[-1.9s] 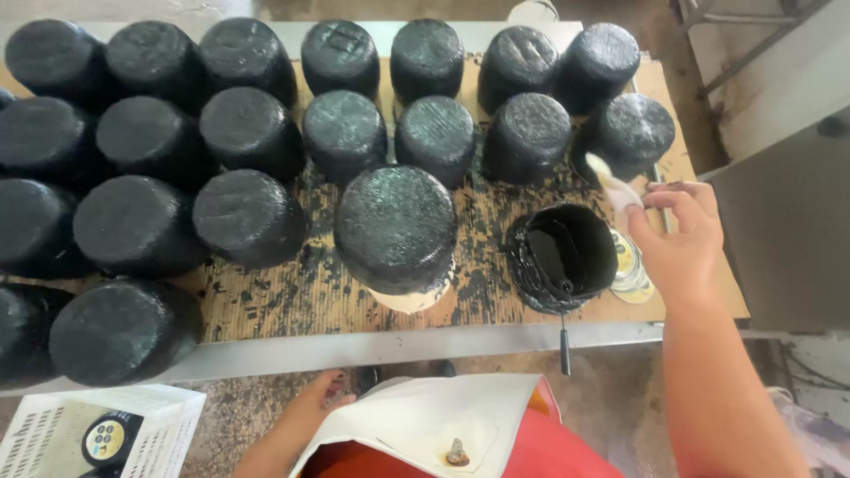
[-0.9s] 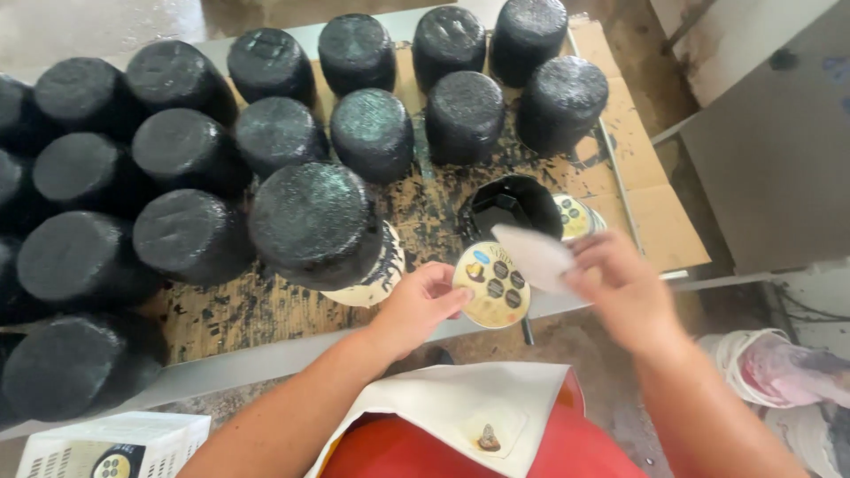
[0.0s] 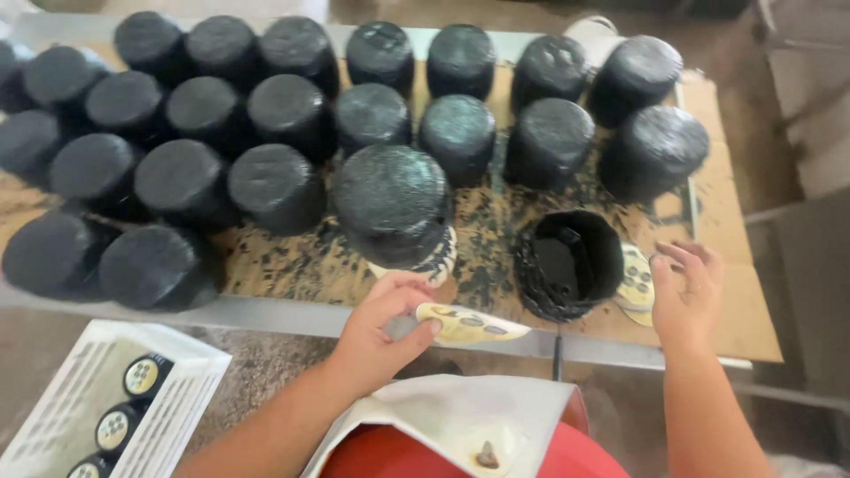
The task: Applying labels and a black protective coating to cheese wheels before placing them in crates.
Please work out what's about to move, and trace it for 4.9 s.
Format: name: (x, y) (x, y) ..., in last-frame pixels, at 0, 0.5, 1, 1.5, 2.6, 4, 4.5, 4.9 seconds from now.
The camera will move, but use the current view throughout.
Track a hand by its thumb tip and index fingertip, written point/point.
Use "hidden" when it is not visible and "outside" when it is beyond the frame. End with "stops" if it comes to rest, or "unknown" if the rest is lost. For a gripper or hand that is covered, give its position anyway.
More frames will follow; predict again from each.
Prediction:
round cream cheese label: (471, 324) (387, 188) (393, 184) (392, 189) (390, 188) (381, 183) (385, 183) (391, 185)
left hand: (436, 322)/(437, 317) (342, 207)/(314, 169) (374, 207)/(363, 177) (376, 212)/(365, 170) (341, 200)/(327, 167) (345, 231)/(360, 203) (358, 247)/(369, 208) (369, 236)/(374, 205)
right hand: (660, 260)/(659, 248) (416, 184)/(426, 173) (411, 171)/(420, 166) (401, 200)/(406, 163) (383, 164)/(390, 128) (411, 187)/(407, 167) (397, 187)/(405, 147) (385, 159)/(394, 110)

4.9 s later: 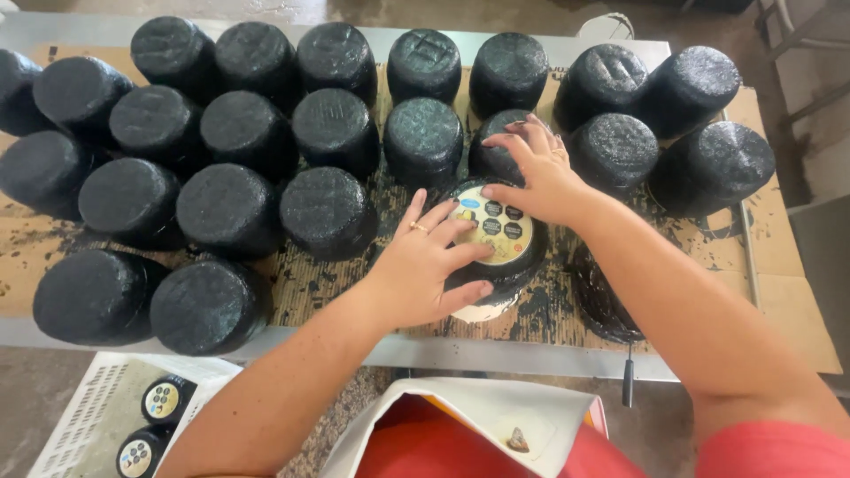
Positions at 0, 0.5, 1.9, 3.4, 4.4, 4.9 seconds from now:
black coated cheese wheel: (489, 239) (489, 239) (489, 239) outside outside outside
round cream cheese label: (490, 224) (490, 224) (499, 230) outside outside outside
left hand: (491, 289)/(487, 252) (483, 291)/(485, 256) (412, 262)/(412, 231) outside outside outside
right hand: (480, 195)/(486, 142) (486, 193)/(492, 149) (585, 202)/(575, 206) (262, 471)/(235, 432) outside (73, 447)/(73, 455)

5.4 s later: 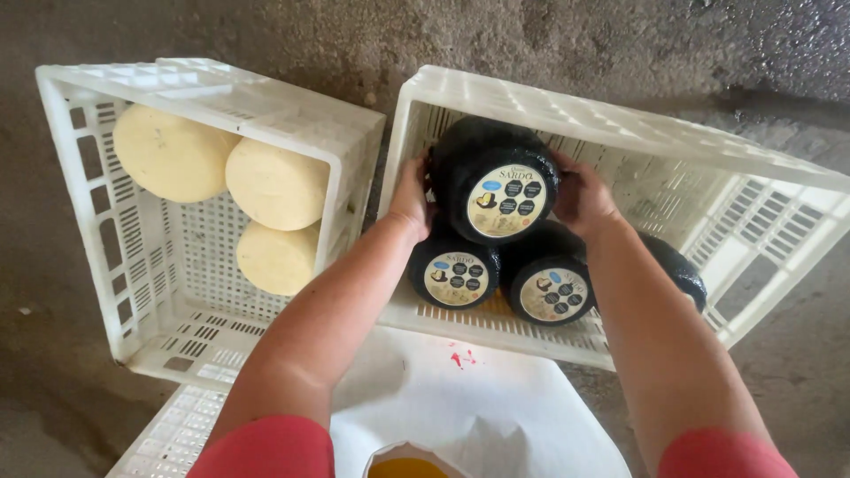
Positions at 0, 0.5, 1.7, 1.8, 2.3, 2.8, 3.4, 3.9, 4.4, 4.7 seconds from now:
black coated cheese wheel: (494, 181) (487, 174) (501, 214) (501, 214) (501, 214) hidden hidden hidden hidden hidden
round cream cheese label: (506, 200) (495, 187) (504, 235) (504, 235) (504, 235) hidden hidden hidden hidden hidden
left hand: (428, 150)/(439, 143) (426, 151)/(442, 145) outside outside outside outside unknown
right hand: (565, 175)/(543, 152) (552, 158)/(537, 141) outside outside outside outside unknown

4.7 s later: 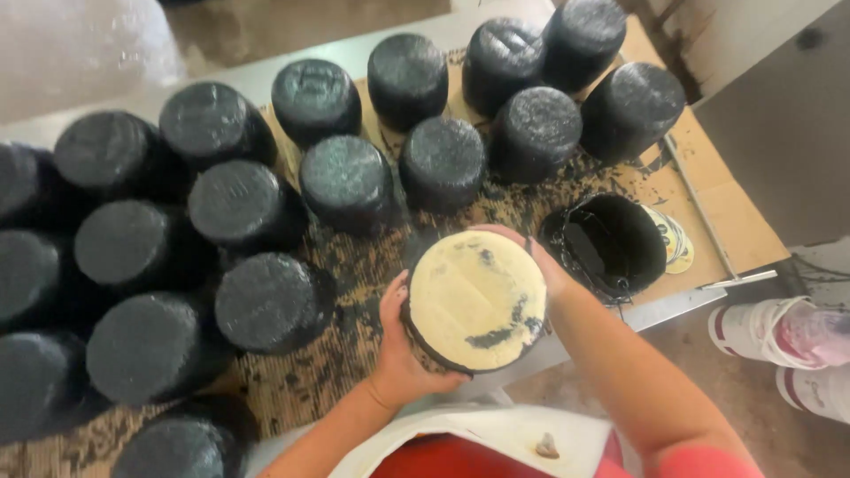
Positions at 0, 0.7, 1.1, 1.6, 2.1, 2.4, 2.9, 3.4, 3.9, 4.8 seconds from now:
black cheese wheel with one pale end: (475, 303) (483, 301) (508, 303) (491, 300) (489, 302) (488, 302) (486, 301) (482, 300) stops
small black paint roller: (625, 322) (625, 322) (625, 322) (617, 325) (673, 302) (645, 271) (646, 258) (684, 248) (692, 247) (647, 236)
left hand: (462, 376)/(405, 289) (487, 393)/(416, 308) (556, 372)/(517, 310) (552, 370)/(503, 317) stops
right hand: (447, 306)/(424, 265) (646, 312)/(645, 310) (610, 348)/(610, 329) (596, 346)/(594, 349) (692, 327)/(675, 308) (666, 281)/(654, 267) (672, 267)/(659, 255) (725, 265)/(705, 253) (724, 259)/(707, 249) (664, 249)/(654, 238)

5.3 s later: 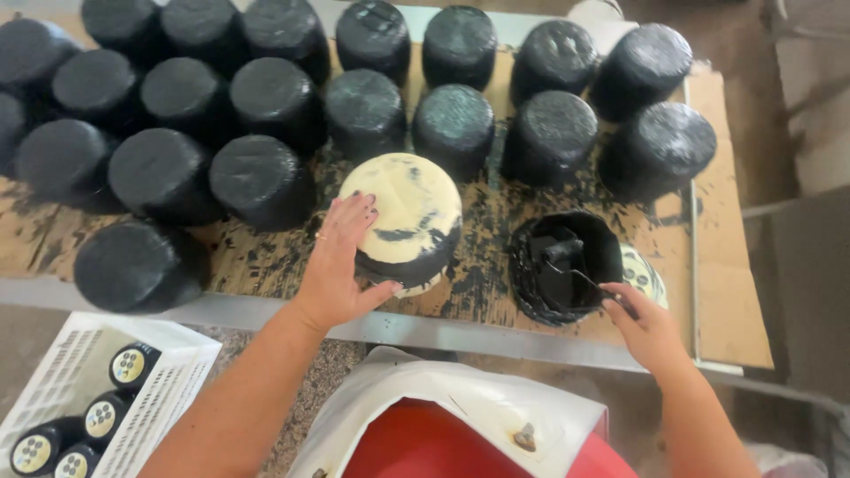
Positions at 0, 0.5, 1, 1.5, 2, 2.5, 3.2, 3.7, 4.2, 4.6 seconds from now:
small black paint roller: (582, 275) (431, 218) (448, 240) (347, 208) (327, 227) (362, 303) (334, 300) (335, 214) (385, 254) (400, 301)
left hand: (407, 285)/(378, 212) (345, 308)/(317, 253) (300, 309)/(284, 260) (301, 301)/(295, 253) (298, 306)/(284, 256) (274, 316)/(260, 263) (265, 330)/(255, 278) (273, 335)/(262, 282) (266, 320)/(270, 275) (269, 321)/(272, 274)
right hand: (610, 305)/(604, 289) (478, 229)/(468, 211) (507, 248)/(495, 230) (387, 225)/(393, 209) (372, 262)/(353, 234) (398, 352)/(400, 351) (363, 334)/(371, 332) (359, 246)/(359, 234) (417, 289)/(418, 268) (440, 341)/(435, 326)

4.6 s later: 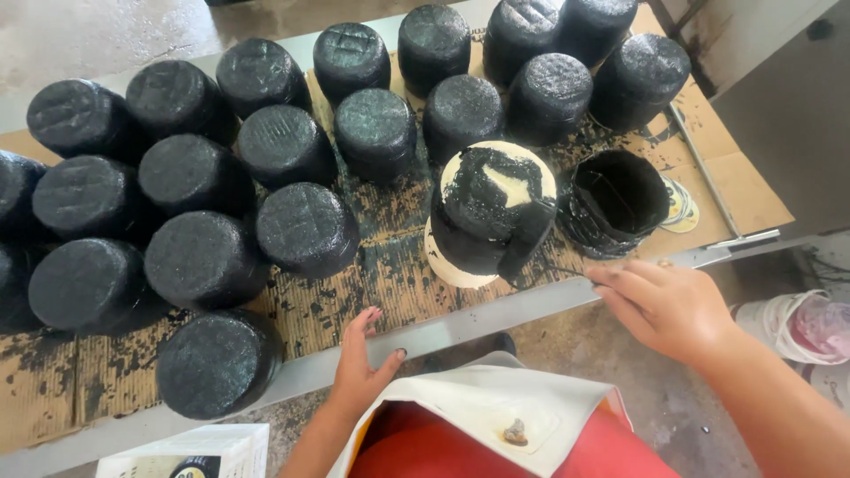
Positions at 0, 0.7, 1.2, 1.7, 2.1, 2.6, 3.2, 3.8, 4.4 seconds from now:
small black paint roller: (545, 272) (519, 272) (584, 247) (560, 212) (500, 197) (500, 163) (507, 202) (528, 188) (543, 191)
left hand: (399, 352)/(374, 309) (423, 337)/(391, 299) (449, 334)/(410, 299) (473, 326)/(433, 292) (476, 331)/(434, 299) (486, 332)/(438, 303) (497, 330)/(451, 302) (500, 332)/(452, 304) (494, 334)/(442, 306)
right hand: (607, 289)/(593, 278) (595, 273)/(566, 260) (651, 246)/(640, 241) (611, 209)/(593, 202) (549, 190)/(534, 188) (552, 151)/(552, 153) (564, 182)/(545, 184) (571, 163)/(569, 161) (596, 168)/(574, 170)

